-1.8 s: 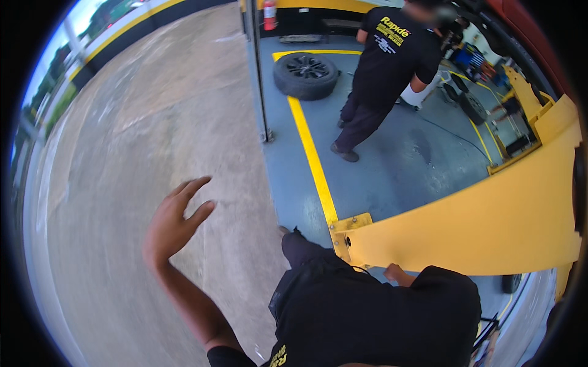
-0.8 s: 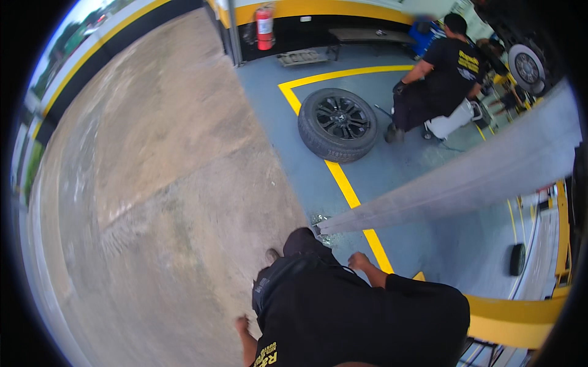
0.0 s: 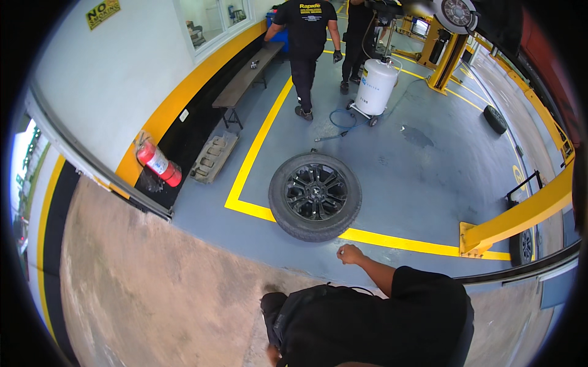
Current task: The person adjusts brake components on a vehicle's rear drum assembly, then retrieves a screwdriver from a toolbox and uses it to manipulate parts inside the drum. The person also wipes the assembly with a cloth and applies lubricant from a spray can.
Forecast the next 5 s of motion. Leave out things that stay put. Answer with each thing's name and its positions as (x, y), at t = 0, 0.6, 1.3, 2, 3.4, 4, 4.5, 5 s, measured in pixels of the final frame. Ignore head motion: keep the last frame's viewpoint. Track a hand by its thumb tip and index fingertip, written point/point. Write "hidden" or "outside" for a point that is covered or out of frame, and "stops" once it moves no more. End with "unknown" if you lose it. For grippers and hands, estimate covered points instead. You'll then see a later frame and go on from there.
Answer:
left hand: (276, 337)/(275, 334) (179, 228)/(179, 234) (216, 148)/(217, 153) (252, 72)/(251, 76) (282, 36)/(283, 39) (316, 33)/(317, 35) stops
right hand: (341, 257)/(341, 258) (319, 238)/(321, 238) (303, 124)/(306, 127) (310, 105)/(312, 105) (309, 26)/(310, 27) (296, 10)/(297, 11) (303, 6)/(303, 7) (310, 4)/(310, 6)

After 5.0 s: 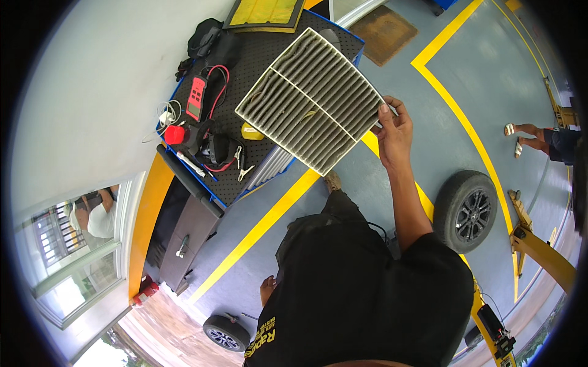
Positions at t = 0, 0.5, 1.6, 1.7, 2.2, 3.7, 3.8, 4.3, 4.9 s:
white-framed pleated cabin air filter: (311, 101) (279, 17) (260, 35) stops
blue tool cabinet drawer with silver handle: (273, 167) (273, 167) (304, 137) (304, 138) (327, 149) (335, 159) stops
screwdriver with blue and black handle: hidden hidden hidden hidden (350, 125) (374, 149) (374, 137) (369, 133) (243, 286)
left hand: (270, 276)/(273, 274) (272, 273)/(275, 271) (270, 286)/(272, 284) (278, 290)/(278, 287) (325, 308)/(327, 305) (315, 280)/(316, 277) (313, 280)/(315, 277) (321, 273)/(322, 273) (252, 286)/(244, 281)
right hand: (384, 103)/(379, 98) (324, 5)/(327, 6) (325, 108)/(318, 111) (324, 110)/(318, 112) (358, 140)/(358, 146) (373, 144)/(380, 142) (370, 137)/(376, 135) (371, 139)/(377, 136) (236, 279)/(234, 277)

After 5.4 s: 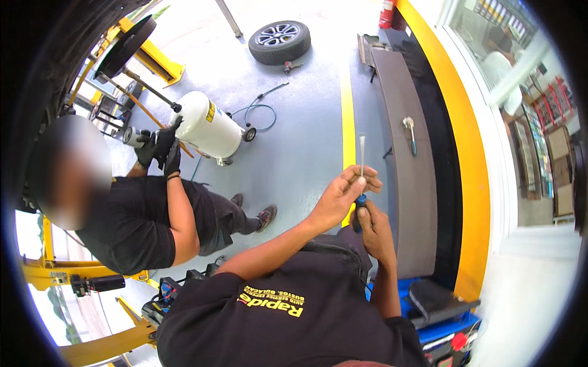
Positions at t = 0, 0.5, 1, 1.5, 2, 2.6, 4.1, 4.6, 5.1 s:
screwdriver with blue and black handle: (362, 182) (372, 69) (367, 52) (370, 27) (371, 12) outside hidden (191, 12) (173, 25)
left hand: (360, 176)/(371, 177) (341, 51)/(348, 58) (238, 33)/(240, 37) outside (296, 25)/(295, 30) (285, 2)/(285, 5) (222, 8)/(224, 10) (203, 15)/(206, 15) (165, 41)/(166, 42)
right hand: (358, 210)/(357, 201) (378, 80)/(380, 79) (373, 56)/(376, 56) (377, 73)/(383, 76) (370, 11)/(372, 11) outside outside (192, 13)/(192, 14) (174, 24)/(174, 25)

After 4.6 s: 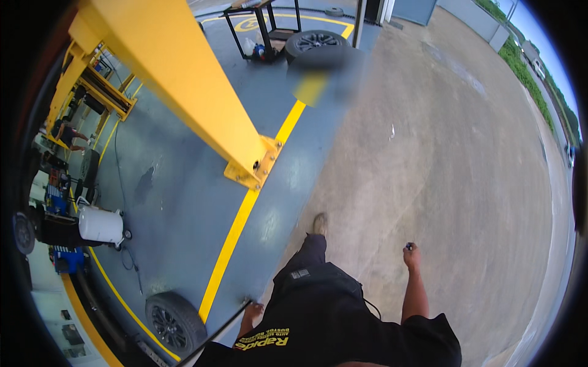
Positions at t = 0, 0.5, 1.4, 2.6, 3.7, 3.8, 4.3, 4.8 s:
screwdriver with blue and black handle: (409, 247) (402, 171) (321, 14) outside outside outside outside outside
left hand: (261, 302)/(261, 305) (264, 158)/(265, 161) (255, 64)/(254, 67) outside outside outside outside outside
right hand: (402, 250)/(406, 244) (400, 174)/(402, 171) (323, 15)/(322, 14) outside outside outside outside outside

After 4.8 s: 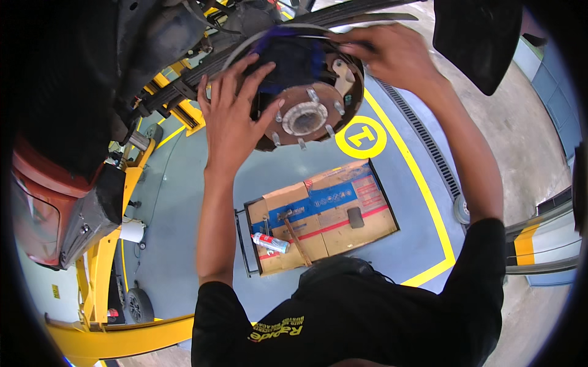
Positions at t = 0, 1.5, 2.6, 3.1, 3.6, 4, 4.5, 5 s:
screwdriver with blue and black handle: (338, 40) (380, 62) (321, 53) (359, 57) (322, 52) (327, 50) (318, 55) (308, 39)
dark blue-purple cloth: (289, 60) (362, 53) (297, 53) (309, 58) (305, 56) (301, 54) (302, 55) (287, 59)
left hand: (276, 102)/(268, 68) (364, 19)/(380, 13) (267, 45)/(262, 37) (284, 45)/(280, 37) (268, 37)/(260, 35) (278, 49)/(267, 45) (288, 58)/(285, 51) (263, 51)/(253, 44)
right hand: (353, 48)/(346, 38) (381, 71)/(378, 63) (338, 74)/(332, 58) (370, 75)/(367, 63) (339, 75)/(335, 60) (345, 71)/(342, 57) (336, 77)/(332, 63) (322, 52)/(321, 40)

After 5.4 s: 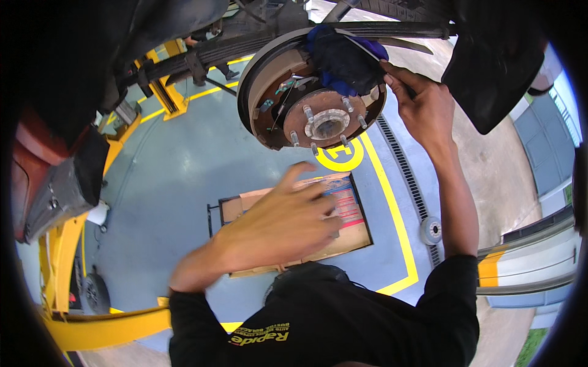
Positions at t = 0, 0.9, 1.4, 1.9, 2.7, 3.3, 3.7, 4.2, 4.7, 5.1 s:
screwdriver with blue and black handle: (377, 59) (357, 61) (366, 64) (327, 55) (415, 94) (323, 62) (380, 66) (267, 109) (268, 95) (256, 106)
dark blue-purple cloth: (346, 61) (346, 61) (348, 64) (308, 67) (403, 79) (281, 54) (256, 90) (246, 57) (292, 67) (241, 80)
left hand: (333, 237)/(342, 225) (362, 255)/(375, 227) (327, 81)/(338, 66) (270, 65)/(276, 52) (384, 68)/(387, 51) (251, 49)/(267, 31) (232, 99)/(232, 83) (238, 62)/(225, 42) (256, 67)/(283, 49) (231, 93)/(235, 66)
right hand: (389, 78)/(386, 66) (378, 85)/(375, 70) (383, 88)/(376, 74) (346, 72)/(341, 59) (413, 100)/(409, 92) (328, 66)/(329, 56) (382, 81)/(377, 65) (272, 127)/(268, 107) (273, 96)/(265, 90) (255, 121)/(250, 105)

